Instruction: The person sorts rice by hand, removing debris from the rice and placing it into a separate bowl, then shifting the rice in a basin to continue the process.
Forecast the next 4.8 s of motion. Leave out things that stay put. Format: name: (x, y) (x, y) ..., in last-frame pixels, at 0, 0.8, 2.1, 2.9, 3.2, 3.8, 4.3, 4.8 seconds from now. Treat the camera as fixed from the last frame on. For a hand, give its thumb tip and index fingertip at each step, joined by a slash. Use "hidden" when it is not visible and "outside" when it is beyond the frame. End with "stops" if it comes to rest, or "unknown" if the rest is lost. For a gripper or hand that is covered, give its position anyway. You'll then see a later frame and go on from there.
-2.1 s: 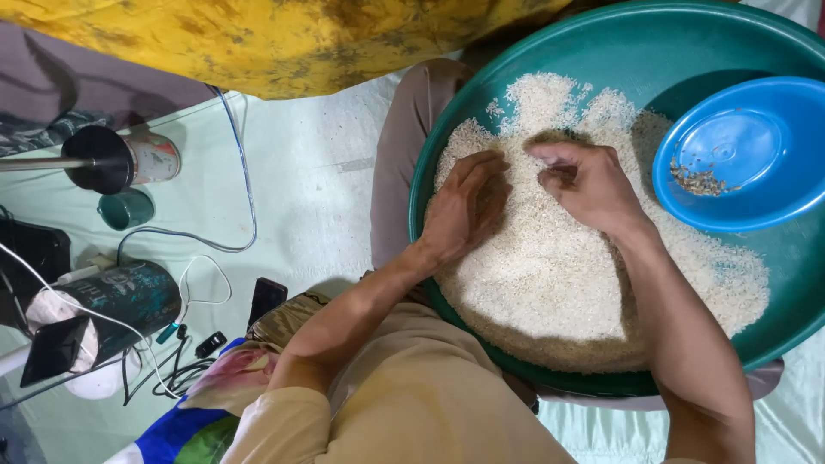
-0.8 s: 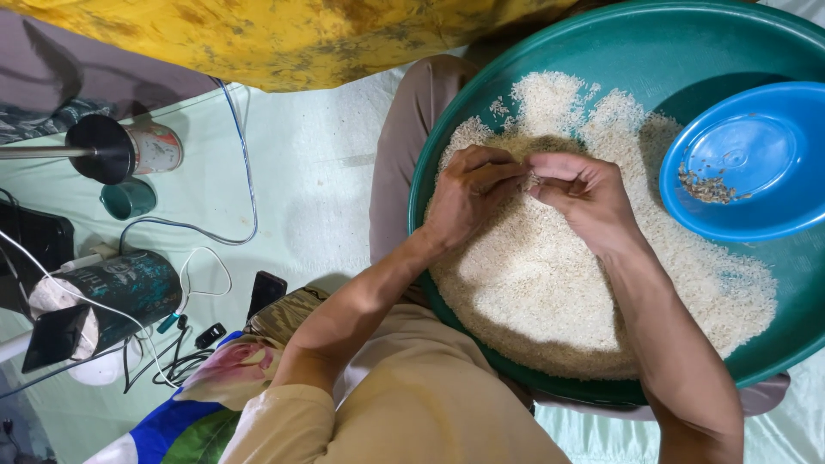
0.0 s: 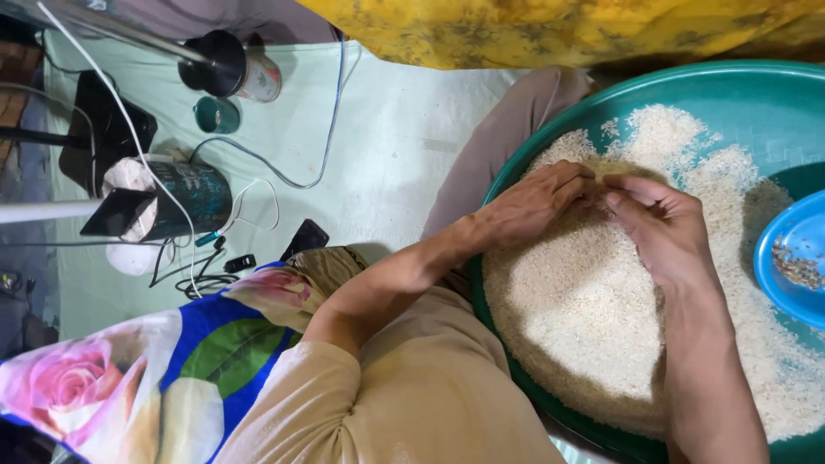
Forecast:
pile of white rice: (632, 277) (632, 277) (632, 277) (680, 273) (681, 269) (683, 263) (686, 270) (675, 268)
left hand: (588, 207)/(590, 188) (576, 214)/(580, 194) (679, 241)/(687, 225) (653, 212)/(655, 200) (633, 171)/(657, 149) (663, 186)/(675, 123) (653, 205)/(676, 150) (646, 232)/(691, 207)
right hand: (612, 202)/(610, 179) (588, 217)/(586, 202) (693, 255)/(690, 246) (719, 252)/(704, 245) (715, 249)/(710, 234) (707, 181)/(725, 144) (697, 188)/(677, 169) (676, 241)/(672, 224)

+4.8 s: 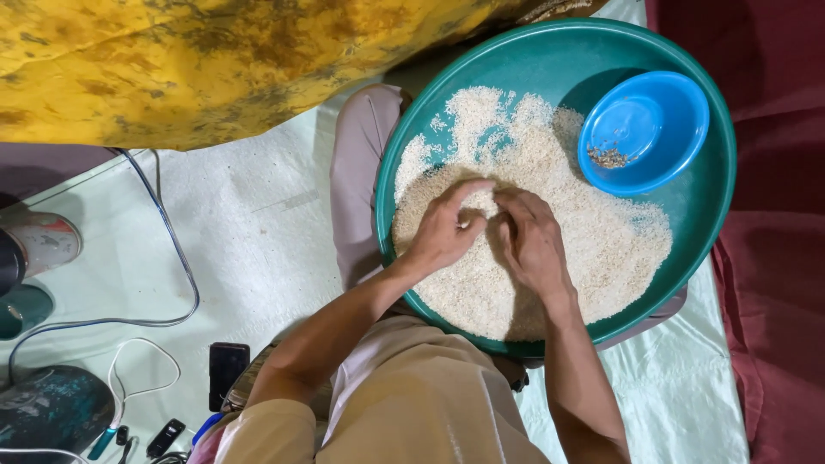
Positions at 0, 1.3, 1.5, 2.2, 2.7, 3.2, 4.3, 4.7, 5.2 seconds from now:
pile of white rice: (518, 222) (511, 245) (512, 246) (511, 245) (512, 242) stops
left hand: (478, 216)/(494, 181) (489, 176)/(494, 134) (485, 181)/(490, 141) (484, 170)/(492, 160) stops
right hand: (498, 215)/(490, 202) (506, 177)/(502, 124) (506, 176)/(502, 130) (494, 172)/(495, 152) (496, 168)/(496, 151) (497, 169)/(496, 153) (494, 175)/(495, 161) (492, 175)/(496, 167) (490, 175)/(495, 170)

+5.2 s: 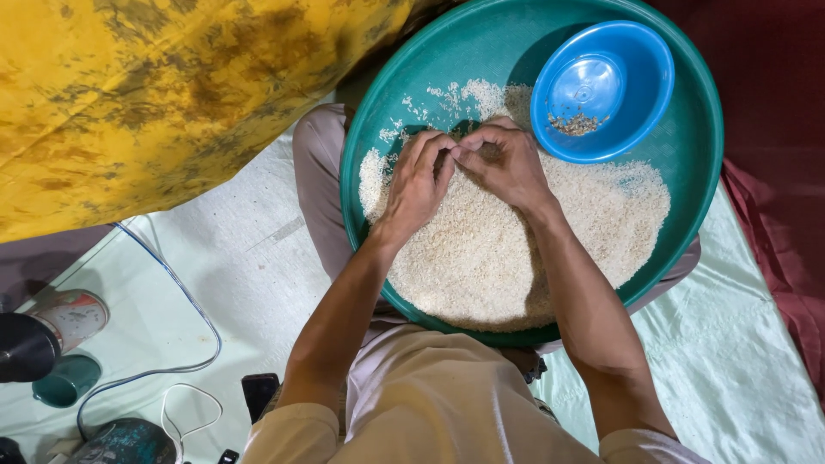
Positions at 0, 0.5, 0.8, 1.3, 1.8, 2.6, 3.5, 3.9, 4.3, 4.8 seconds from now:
left hand: (451, 153)/(454, 148) (450, 150)/(454, 147) (451, 152)/(454, 148) (451, 152)/(454, 146) (443, 147)/(453, 143) (441, 192)/(445, 183) (440, 192)/(442, 189) (438, 197)/(440, 194) (435, 201)/(437, 198) (468, 213)/(474, 214)
right hand: (457, 159)/(461, 153) (461, 159)/(462, 150) (462, 156)/(462, 149) (465, 154)/(464, 153) (466, 155)/(465, 154) (505, 217)/(499, 222) (546, 214)/(535, 214) (594, 156)/(588, 154) (495, 210)/(497, 213) (479, 224)/(482, 212)

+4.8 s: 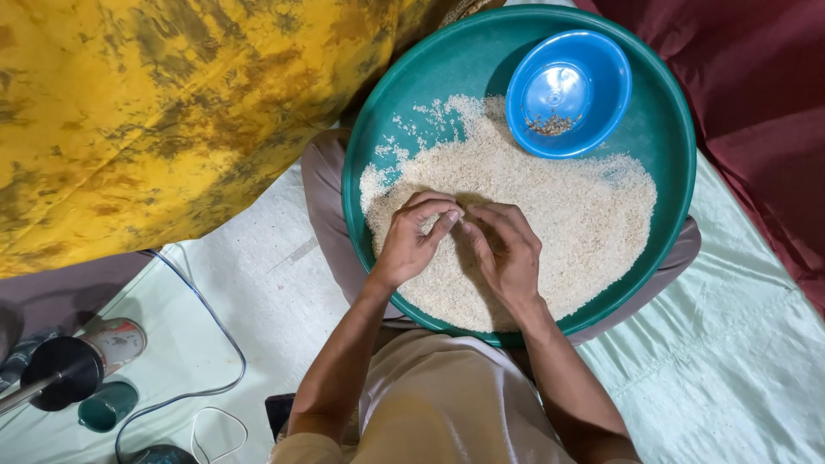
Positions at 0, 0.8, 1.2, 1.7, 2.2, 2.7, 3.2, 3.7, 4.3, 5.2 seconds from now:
left hand: (455, 215)/(461, 215) (470, 207)/(473, 202) (427, 153)/(427, 148) (432, 154)/(432, 148) (436, 150)/(437, 148) (437, 150)/(437, 152) (414, 158)/(419, 166) (477, 242)/(473, 231) (499, 242)/(497, 243) (498, 239)/(498, 228)
right hand: (466, 224)/(468, 213) (500, 203)/(493, 207) (566, 147)/(569, 154) (506, 220)/(511, 225) (502, 228)/(505, 232) (500, 229)/(502, 231) (499, 232)/(502, 233) (489, 237)/(494, 234) (503, 247)/(506, 242) (512, 242)/(508, 245)

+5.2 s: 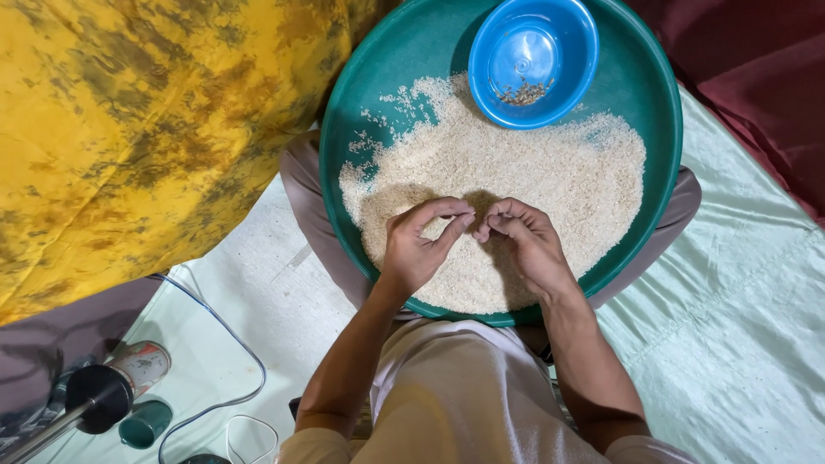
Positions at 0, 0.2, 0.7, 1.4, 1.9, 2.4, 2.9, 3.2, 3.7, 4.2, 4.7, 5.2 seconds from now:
left hand: (474, 218)/(470, 207) (464, 208)/(455, 188) (480, 226)/(453, 184) (479, 208)/(477, 203) (474, 207)/(476, 206) (475, 220)/(477, 219) (473, 213)/(483, 217) (472, 214)/(481, 220) (469, 210)/(473, 200) (462, 235)/(432, 194) (485, 249)/(446, 192) (494, 258)/(462, 198)
right hand: (491, 219)/(488, 223) (520, 186)/(513, 186) (527, 174)/(524, 169) (505, 211)/(507, 209) (508, 214)/(511, 211) (501, 218)/(501, 216) (482, 219)/(480, 209) (480, 218)/(479, 214) (513, 177)/(506, 178) (541, 147)/(541, 147) (491, 220)/(504, 187) (579, 183)/(604, 159)

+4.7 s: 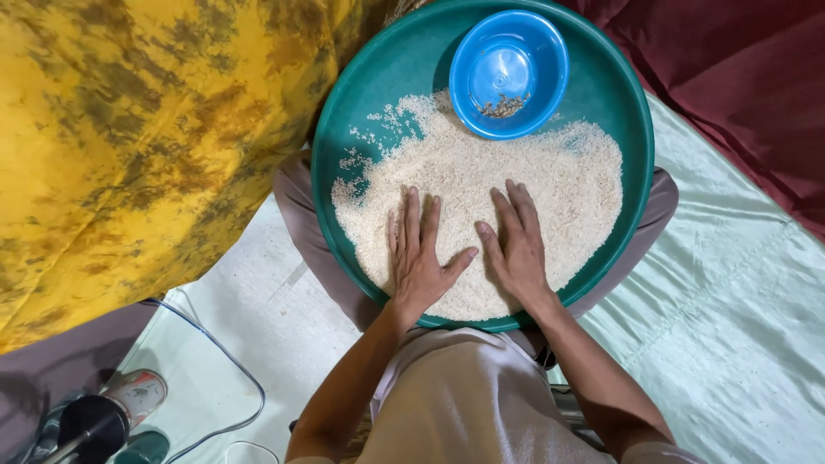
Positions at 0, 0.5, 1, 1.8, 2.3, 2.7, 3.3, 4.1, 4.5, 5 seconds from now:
left hand: (477, 251)/(436, 195) (486, 259)/(452, 201) (502, 257)/(479, 209) (502, 250)/(481, 211) (504, 247)/(483, 210) (516, 224)/(514, 203) (507, 220)/(510, 210) (488, 216)/(487, 217) (507, 136)/(506, 132) (442, 227)/(440, 223)
right hand: (481, 222)/(493, 188) (568, 180)/(592, 155) (548, 180)/(550, 176) (549, 176)/(550, 176) (558, 190)/(558, 188) (520, 215)/(519, 209) (513, 223)/(512, 218) (500, 224)/(496, 218) (523, 218)/(530, 219) (482, 254)/(486, 248)

